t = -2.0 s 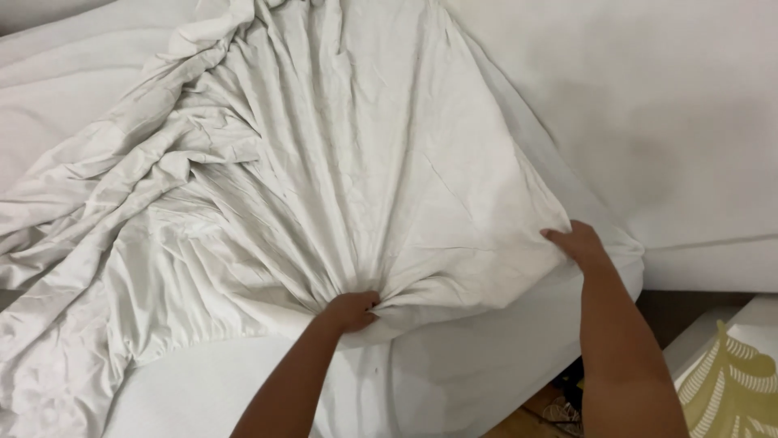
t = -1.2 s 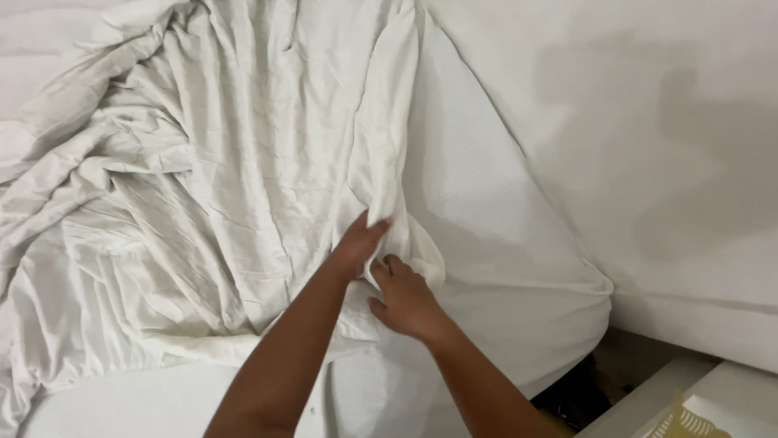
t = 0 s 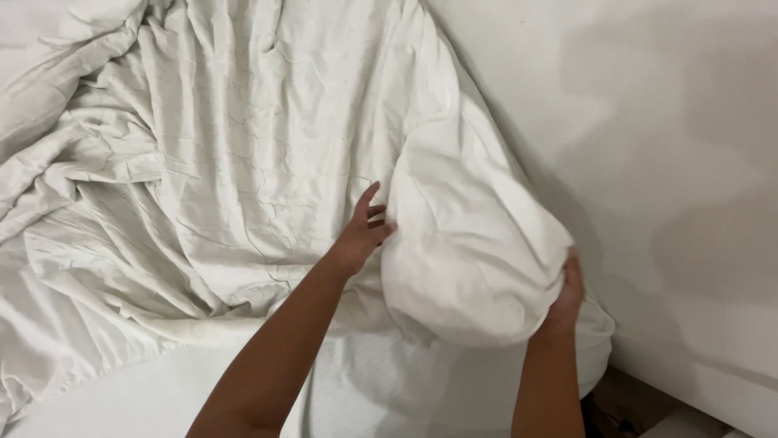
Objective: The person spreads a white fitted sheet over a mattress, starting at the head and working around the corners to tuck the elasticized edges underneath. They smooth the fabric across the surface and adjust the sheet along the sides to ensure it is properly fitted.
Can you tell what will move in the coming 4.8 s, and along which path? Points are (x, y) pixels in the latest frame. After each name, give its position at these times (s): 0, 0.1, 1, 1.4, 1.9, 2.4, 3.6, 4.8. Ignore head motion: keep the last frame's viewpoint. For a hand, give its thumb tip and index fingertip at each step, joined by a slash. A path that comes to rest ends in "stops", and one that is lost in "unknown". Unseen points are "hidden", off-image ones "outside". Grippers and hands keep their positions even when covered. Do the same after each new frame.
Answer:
white fitted sheet: (237, 189) (235, 198) (228, 178) (230, 165) (245, 184) (284, 164) (286, 133) (260, 117)
left hand: (394, 226)/(379, 189) (407, 236)/(401, 191) (483, 241)/(494, 208) (478, 248)/(482, 213) (473, 273)/(478, 242) (454, 205)/(472, 176) (444, 235)/(437, 156) (440, 217)/(425, 137)
right hand: (557, 239)/(545, 226) (503, 248)/(501, 234) (501, 200)/(512, 172) (475, 158)/(473, 150) (455, 154)/(474, 128) (517, 174)/(541, 162) (485, 200)/(507, 193) (439, 92)/(477, 64)

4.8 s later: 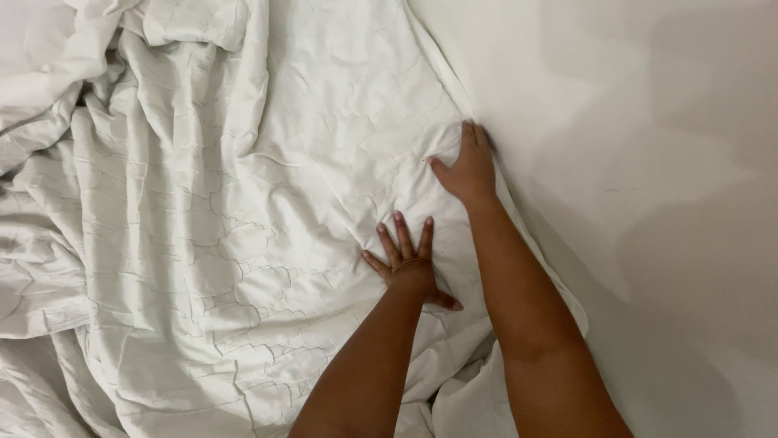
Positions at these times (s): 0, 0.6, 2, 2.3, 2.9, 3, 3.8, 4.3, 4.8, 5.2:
white fitted sheet: (237, 237) (257, 226) (241, 200) (240, 192) (234, 205) (235, 208) (256, 240) (241, 230) (263, 238) (316, 262)
left hand: (459, 313)/(425, 216) (459, 322)/(432, 224) (447, 320)/(421, 222) (440, 320)/(419, 222) (445, 311)/(423, 213) (444, 309)/(420, 213) (443, 275)/(408, 191) (402, 298)/(411, 277) (409, 350)/(392, 309) (439, 385)/(460, 366)
right hand: (431, 156)/(470, 116) (451, 179)/(474, 145) (425, 103)/(447, 77) (425, 121)/(437, 102) (400, 101)/(434, 95) (398, 110)/(431, 89) (478, 263)/(501, 236) (479, 242)/(496, 208) (533, 285)/(530, 244) (530, 305)/(562, 281)

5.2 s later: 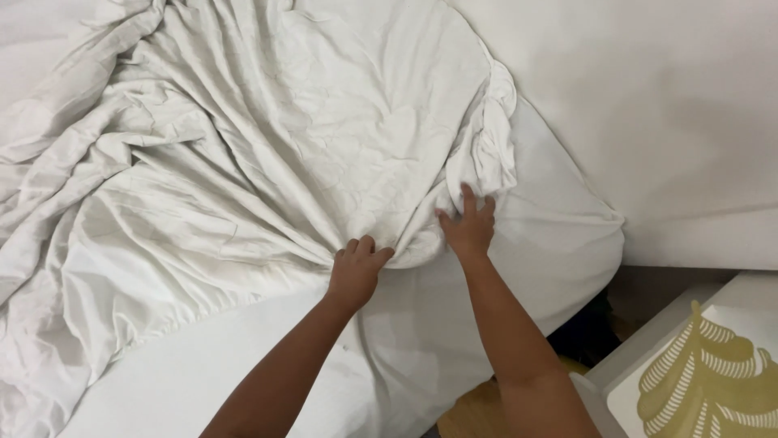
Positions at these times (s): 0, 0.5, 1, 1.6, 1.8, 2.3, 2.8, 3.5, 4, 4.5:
white fitted sheet: (261, 164) (245, 179) (259, 183) (257, 193) (262, 194) (267, 213) (256, 231) (235, 237) (246, 231) (253, 220)
left hand: (371, 268)/(387, 250) (348, 304)/(337, 263) (333, 310)/(337, 304) (359, 298)/(358, 291) (378, 337)/(374, 329) (388, 360)/(390, 345) (419, 276)/(406, 281) (445, 217)/(441, 197) (455, 220)/(439, 189) (459, 226)/(454, 198)
right hand: (444, 210)/(465, 185) (479, 220)/(480, 227) (534, 233)/(524, 206) (539, 234)/(518, 220) (552, 228)/(530, 212) (542, 212)/(524, 203) (531, 190)/(513, 189) (441, 173)/(447, 158) (505, 142)/(490, 144) (505, 149)/(493, 146)

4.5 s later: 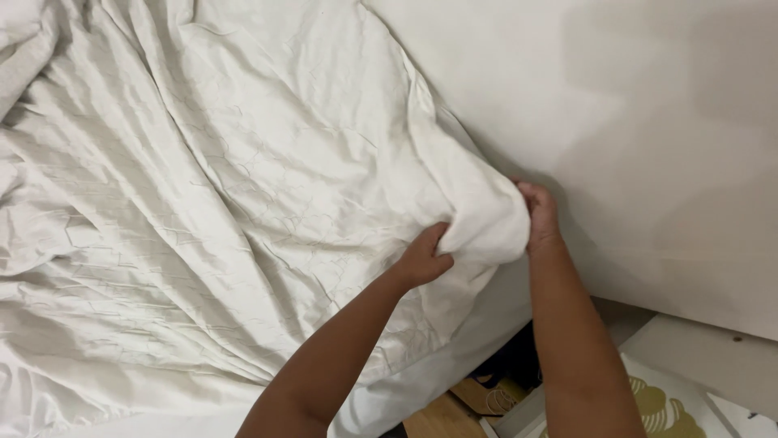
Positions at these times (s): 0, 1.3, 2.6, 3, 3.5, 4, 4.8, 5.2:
white fitted sheet: (225, 201) (222, 201) (246, 223) (257, 226) (261, 230) (270, 205) (257, 184) (277, 177)
left hand: (452, 259)/(451, 225) (401, 192)/(377, 163) (449, 251)/(478, 226) (472, 257)/(494, 227) (473, 275)/(492, 244) (459, 262)/(479, 256) (452, 254)/(471, 247) (455, 269)/(469, 222)
right hand: (514, 187)/(502, 179) (487, 198)/(494, 186) (517, 246)/(515, 234) (516, 227)/(513, 217) (543, 220)/(531, 208) (544, 206)/(538, 199) (521, 238)/(522, 236) (524, 222)/(527, 223)

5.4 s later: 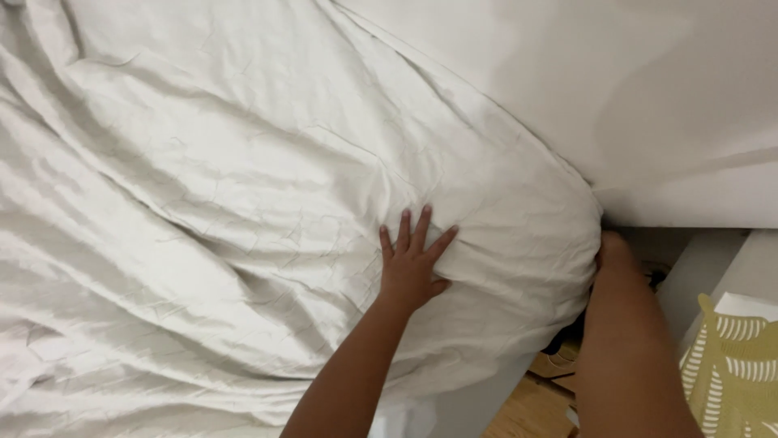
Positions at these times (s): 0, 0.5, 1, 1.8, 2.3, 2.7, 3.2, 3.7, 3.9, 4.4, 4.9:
white fitted sheet: (261, 219) (260, 205) (240, 204) (237, 207) (235, 194) (234, 192) (258, 188) (219, 213) (222, 225) (230, 209) (249, 209)
left hand: (450, 288)/(454, 227) (407, 273)/(438, 250) (413, 292)/(437, 263) (408, 295)/(439, 260) (397, 299)/(417, 250) (403, 313)/(424, 266) (414, 282)/(437, 256) (415, 301)/(426, 268) (416, 311)/(426, 272) (406, 309)/(416, 273) (291, 319)/(291, 296)
right hand: (552, 196)/(557, 197) (542, 169)/(546, 160) (485, 145)/(492, 139) (467, 142)/(480, 141) (504, 146)/(518, 137) (529, 152)/(527, 146) (533, 160)/(545, 134) (496, 166)/(506, 139) (505, 180)/(506, 150) (510, 183)/(517, 157) (426, 243)/(429, 219)

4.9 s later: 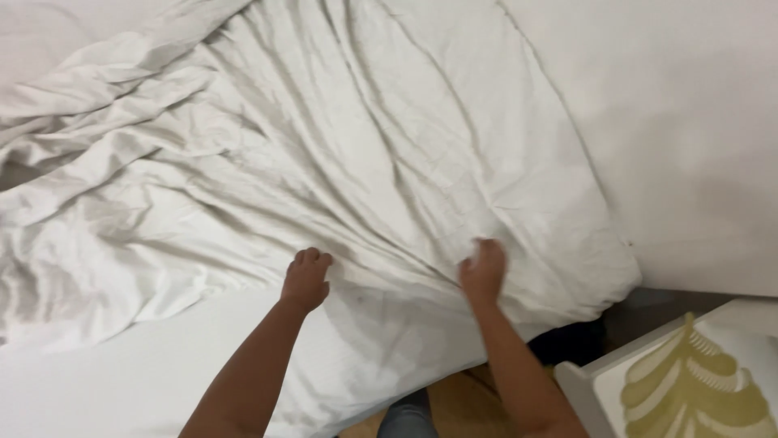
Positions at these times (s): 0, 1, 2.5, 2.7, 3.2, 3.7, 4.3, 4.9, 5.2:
white fitted sheet: (328, 170) (273, 181) (268, 135) (267, 127) (308, 119) (291, 118) (232, 150) (140, 191) (109, 190)
left hand: (326, 283)/(333, 263) (251, 315)/(251, 275) (157, 279)/(142, 250) (136, 287)/(115, 250) (142, 263)/(91, 239) (66, 285)/(57, 270) (25, 390)/(43, 377) (11, 361)/(56, 346) (12, 330)/(51, 315)
right hand: (468, 261)/(480, 242) (386, 369)/(388, 362) (363, 311)/(360, 298) (333, 293)/(331, 287) (291, 312)/(288, 310) (263, 328)/(274, 319) (235, 324)/(243, 311) (44, 380)/(46, 348) (20, 381)/(11, 357)

